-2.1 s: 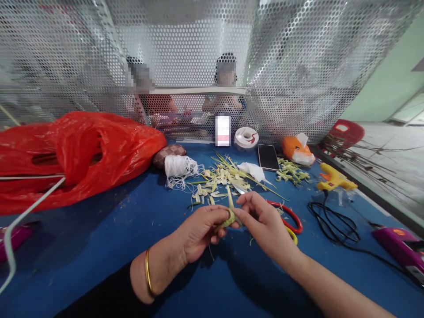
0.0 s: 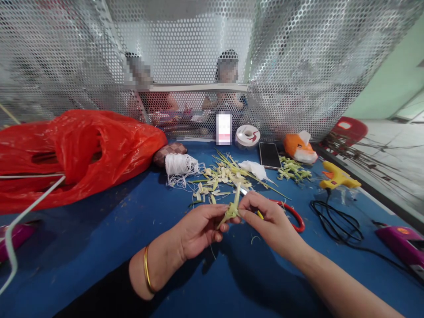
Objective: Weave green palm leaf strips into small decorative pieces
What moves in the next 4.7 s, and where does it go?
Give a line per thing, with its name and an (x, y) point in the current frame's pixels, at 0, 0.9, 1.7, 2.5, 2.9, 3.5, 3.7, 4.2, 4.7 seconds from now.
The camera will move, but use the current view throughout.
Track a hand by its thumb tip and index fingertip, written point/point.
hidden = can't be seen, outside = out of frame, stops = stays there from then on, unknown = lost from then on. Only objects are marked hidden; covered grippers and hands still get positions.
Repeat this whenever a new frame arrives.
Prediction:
woven green palm leaf piece: (233, 211) (233, 225) (244, 237) (237, 220) (229, 210) (225, 208) (226, 200) (232, 201) (227, 200)
left hand: (231, 208)/(237, 214) (247, 221)/(238, 228) (249, 233)/(249, 240) (239, 214)/(240, 225) (227, 204)/(229, 217) (224, 204)/(222, 211) (226, 196)/(229, 202) (242, 208)/(239, 210) (234, 204)/(235, 208)
right hand: (240, 210)/(243, 220) (233, 218)/(237, 227) (232, 215)/(234, 224) (241, 198)/(245, 209) (233, 209)/(238, 215) (240, 202)/(244, 213) (247, 197)/(250, 193) (222, 221)/(223, 227) (220, 237)/(230, 247)

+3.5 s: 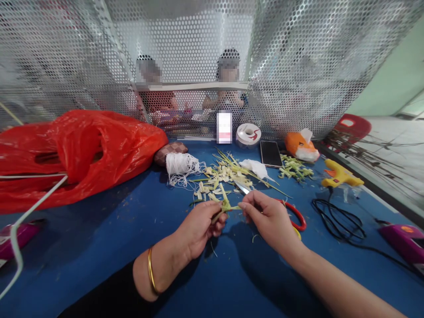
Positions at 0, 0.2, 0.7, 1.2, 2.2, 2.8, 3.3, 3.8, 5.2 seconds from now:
woven green palm leaf piece: (226, 207) (227, 199) (232, 200) (228, 199) (237, 222) (245, 236) (249, 247) (250, 255) (234, 205)
left hand: (224, 203)/(222, 210) (227, 195)/(229, 201) (242, 207)/(240, 209) (235, 202)/(236, 207) (246, 227)/(243, 232) (251, 225)/(255, 244) (257, 245)/(260, 261) (261, 258)/(255, 270) (234, 206)/(240, 203)
right hand: (241, 201)/(244, 212) (248, 196)/(250, 191) (223, 220)/(224, 225) (221, 235)/(230, 245) (237, 202)/(243, 215) (237, 206)/(237, 211) (232, 217)/(239, 225) (230, 217)/(236, 228) (265, 193)/(263, 213)

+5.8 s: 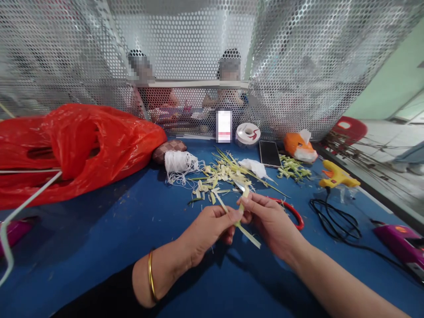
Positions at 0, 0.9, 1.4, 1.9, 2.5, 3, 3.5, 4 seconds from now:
woven green palm leaf piece: (238, 220) (243, 241) (246, 244) (235, 216) (230, 206) (228, 208) (228, 206) (230, 211)
left hand: (245, 211)/(245, 226) (252, 237)/(236, 251) (262, 252)/(251, 268) (240, 203)/(247, 222) (240, 205)/(231, 214) (235, 204)/(233, 211) (240, 205)/(232, 208) (236, 202)/(240, 210)
right hand: (241, 198)/(244, 209) (230, 216)/(232, 221) (236, 215)/(241, 222) (255, 191)/(250, 198) (235, 213)/(247, 234) (237, 214)/(248, 236) (242, 206)/(250, 227) (257, 185)/(248, 207)

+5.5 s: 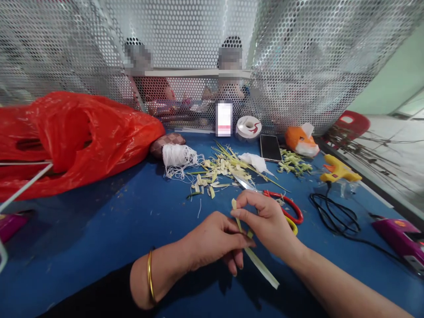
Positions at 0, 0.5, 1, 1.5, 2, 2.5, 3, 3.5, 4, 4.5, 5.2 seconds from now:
woven green palm leaf piece: (245, 240) (230, 203) (225, 198) (228, 197) (230, 203) (233, 198) (231, 198) (230, 198) (233, 201) (234, 203) (231, 198)
left hand: (264, 244)/(249, 256) (233, 192)/(240, 202) (230, 193)/(233, 196) (228, 192)/(239, 196) (233, 200)/(237, 199) (229, 191)/(240, 189) (237, 200)/(236, 194) (235, 201)/(233, 195) (236, 202)/(235, 199) (238, 202)/(235, 201) (239, 200)/(230, 202)
right hand: (234, 209)/(240, 216) (265, 175)/(255, 187) (238, 209)/(245, 229) (238, 201)/(237, 212) (243, 203)/(239, 210) (248, 198)/(247, 209) (244, 200)/(242, 208) (238, 201)/(235, 202) (236, 202)/(235, 207) (235, 203)/(235, 211) (237, 201)/(238, 213)

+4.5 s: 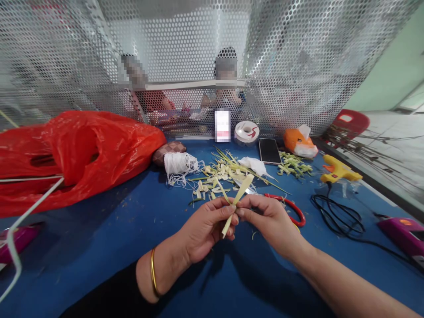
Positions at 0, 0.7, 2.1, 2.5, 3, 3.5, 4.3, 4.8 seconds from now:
woven green palm leaf piece: (234, 208) (231, 203) (237, 216) (230, 203) (230, 201) (226, 205) (228, 205) (222, 198)
left hand: (237, 207)/(235, 206) (238, 205)/(231, 208) (242, 216)/(242, 223) (228, 196)/(234, 203) (236, 206)/(233, 196) (233, 205)/(230, 202) (232, 205)/(229, 201) (224, 192)/(224, 193)
right hand: (235, 208)/(235, 216) (238, 206)/(239, 217) (238, 199)/(239, 208) (247, 188)/(240, 188) (222, 221)/(227, 236) (224, 233)/(231, 249) (231, 216)/(244, 232) (238, 203)/(237, 214)

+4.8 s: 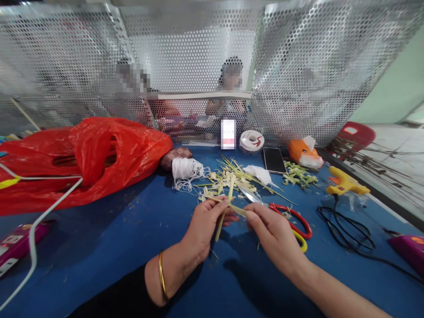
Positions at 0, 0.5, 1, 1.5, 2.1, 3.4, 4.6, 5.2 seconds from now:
woven green palm leaf piece: (229, 204) (246, 217) (246, 228) (235, 221) (213, 197) (230, 215) (233, 218) (238, 213)
left hand: (231, 199)/(230, 200) (233, 196)/(249, 213) (253, 232)/(253, 234) (242, 213)/(242, 218) (218, 192)/(221, 196) (235, 204)/(238, 208) (239, 214)/(242, 219) (236, 212)/(241, 209)
right hand: (245, 210)/(244, 222) (250, 199)/(255, 213) (243, 214)/(250, 227) (245, 209)/(245, 216) (242, 233)/(248, 248) (237, 237)/(229, 235) (228, 233)/(230, 235) (242, 214)/(245, 229)

